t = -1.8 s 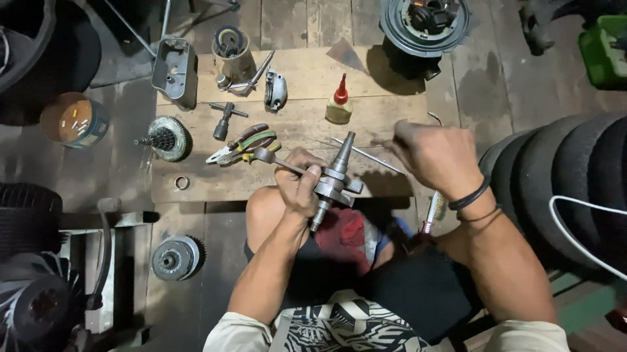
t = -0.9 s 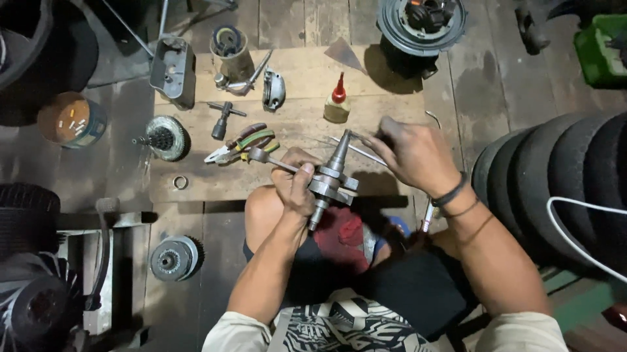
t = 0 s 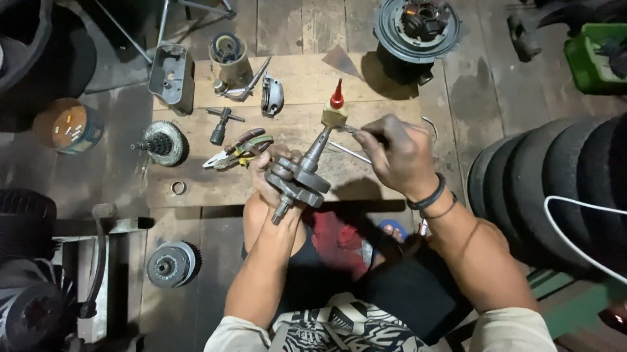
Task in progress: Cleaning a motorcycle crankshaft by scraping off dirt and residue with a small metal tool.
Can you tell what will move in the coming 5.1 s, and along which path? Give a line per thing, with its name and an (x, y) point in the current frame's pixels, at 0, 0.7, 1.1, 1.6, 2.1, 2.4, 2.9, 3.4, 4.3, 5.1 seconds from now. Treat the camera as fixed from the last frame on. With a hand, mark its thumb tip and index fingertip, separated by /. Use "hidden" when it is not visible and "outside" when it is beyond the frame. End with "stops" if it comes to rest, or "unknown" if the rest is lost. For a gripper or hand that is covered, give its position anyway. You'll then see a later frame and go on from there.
steel crankshaft with connecting rod: (299, 179) (303, 180) (310, 179) (303, 178) (295, 181) (305, 178) (317, 183) (324, 184) stops
small flat metal scraping tool: (359, 131) (359, 130) (354, 137) (365, 140) (367, 142) (378, 126) (363, 143) stops
left hand: (267, 154)/(285, 161) (270, 153)/(288, 159) (276, 152)/(292, 159) (270, 152)/(286, 160) (267, 153)/(283, 160) (271, 155)/(287, 158) (289, 161)/(306, 160) (305, 161)/(315, 161) stops
right hand: (358, 132)/(363, 134) (359, 133)/(369, 134) (357, 141)/(370, 144) (370, 141)/(377, 144) (368, 145)/(377, 144) (387, 132)/(386, 127) (365, 146)/(367, 140) (364, 144)/(367, 142) (356, 147)/(367, 142) (359, 151)/(365, 145)

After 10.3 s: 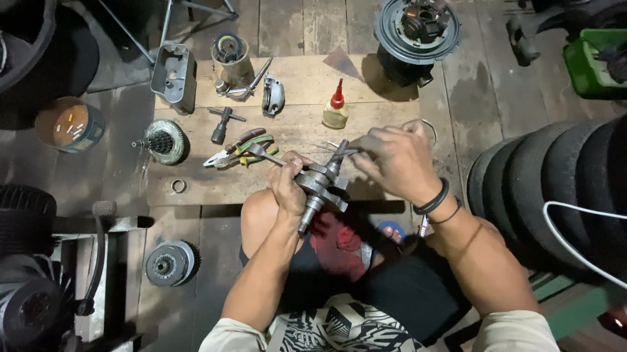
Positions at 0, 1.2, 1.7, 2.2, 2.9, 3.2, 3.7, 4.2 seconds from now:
steel crankshaft with connecting rod: (321, 186) (317, 183) (304, 176) (316, 184) (322, 189) (314, 188) (314, 183) (322, 181)
small flat metal scraping tool: (355, 152) (388, 123) (365, 135) (357, 151) (350, 165) (355, 155) (381, 122) (349, 162)
left hand: (299, 162)/(312, 164) (298, 160)/(314, 165) (273, 150)/(282, 162) (290, 162)/(304, 162) (296, 175)/(308, 171) (284, 171)/(298, 169) (293, 160)/(307, 165) (300, 154)/(314, 160)
right hand: (352, 158)/(360, 154) (385, 131)/(383, 122) (368, 140)/(361, 132) (352, 154)/(351, 150) (352, 167)/(354, 165) (360, 155)/(355, 154) (392, 126)/(386, 120) (348, 163)/(349, 159)

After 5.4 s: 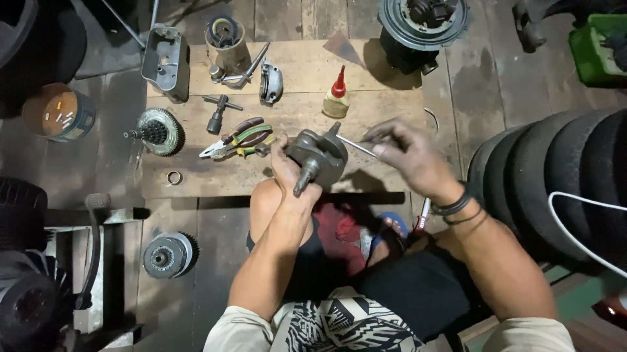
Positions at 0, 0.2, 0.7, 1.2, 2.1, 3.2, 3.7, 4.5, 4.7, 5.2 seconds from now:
steel crankshaft with connecting rod: (316, 158) (314, 156) (330, 146) (362, 141) (364, 156) (343, 151) (340, 152) (339, 151) (336, 151) (326, 148)
small flat metal scraping tool: (377, 143) (370, 139) (378, 136) (408, 114) (402, 117) (366, 151) (364, 152) (360, 152) (359, 151) (425, 96)
left hand: (290, 133)/(301, 146) (283, 134)/(298, 139) (290, 126)/(319, 127) (330, 133)/(341, 157) (387, 189)/(355, 122) (367, 178)/(328, 124) (369, 176)/(329, 127) (369, 174)/(326, 124) (367, 172)/(324, 123) (325, 153)/(304, 122)
right hand: (374, 147)/(367, 129) (354, 161)/(356, 140) (355, 140)/(353, 132) (384, 112)/(371, 134) (380, 129)/(378, 143) (372, 150)/(369, 145) (371, 151)/(373, 152) (375, 144)/(378, 156) (374, 147)/(378, 156) (422, 101)/(421, 86)

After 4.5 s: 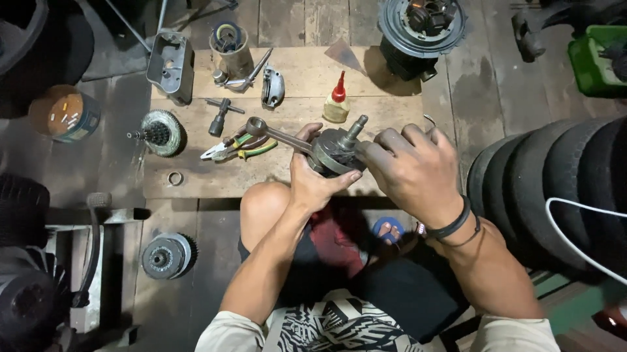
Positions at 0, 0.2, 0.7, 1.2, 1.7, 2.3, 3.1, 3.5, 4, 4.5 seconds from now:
steel crankshaft with connecting rod: (336, 153) (334, 152) (324, 149) (303, 155) (353, 147) (312, 132) (298, 129) (316, 137) stops
small flat metal scraping tool: (357, 153) (355, 152) (421, 99) (355, 129) (360, 96) (361, 78) (371, 110) (345, 139) (347, 139) (353, 137)
left hand: (366, 175)/(324, 125) (364, 174)/(322, 124) (322, 154)/(303, 124) (308, 157)/(271, 119) (329, 125)/(347, 110) (293, 122)/(301, 115) (278, 119)/(283, 109) (297, 129)/(300, 121) stops
right hand: (371, 145)/(374, 157) (370, 148)/(375, 157) (418, 104)/(417, 89) (357, 118)/(336, 125) (379, 117)/(372, 123) (357, 106)/(350, 73) (346, 112)/(348, 102) (324, 144)/(321, 140) (325, 138)/(322, 136) (328, 139)/(322, 141)

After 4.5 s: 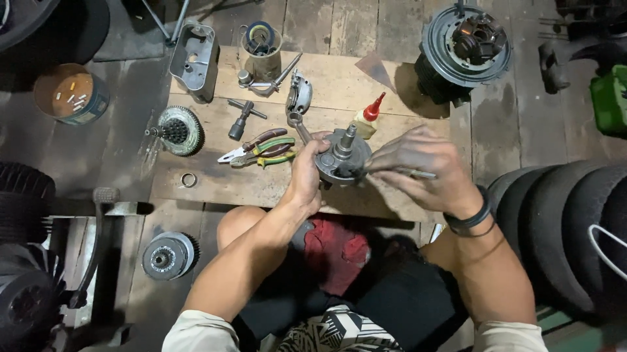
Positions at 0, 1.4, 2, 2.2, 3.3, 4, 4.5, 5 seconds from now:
steel crankshaft with connecting rod: (342, 156) (332, 143) (340, 152) (346, 155) (347, 157) (346, 163) (342, 155) (349, 160)
small flat metal scraping tool: (400, 171) (401, 168) (418, 145) (397, 152) (412, 154) (401, 163) (402, 153) (409, 165)
left hand: (324, 144)/(328, 135) (323, 139)/(317, 117) (322, 141)/(322, 126) (328, 148)/(330, 133) (330, 142)/(333, 135) (331, 142)/(334, 137) (323, 140)/(327, 131) (332, 144)/(335, 136)
right hand: (372, 169)/(365, 170) (371, 166)/(375, 166) (403, 146)/(404, 142) (375, 160)/(377, 159) (380, 163)/(386, 164) (391, 160)/(405, 161) (370, 157)/(376, 158) (375, 172)/(382, 174)

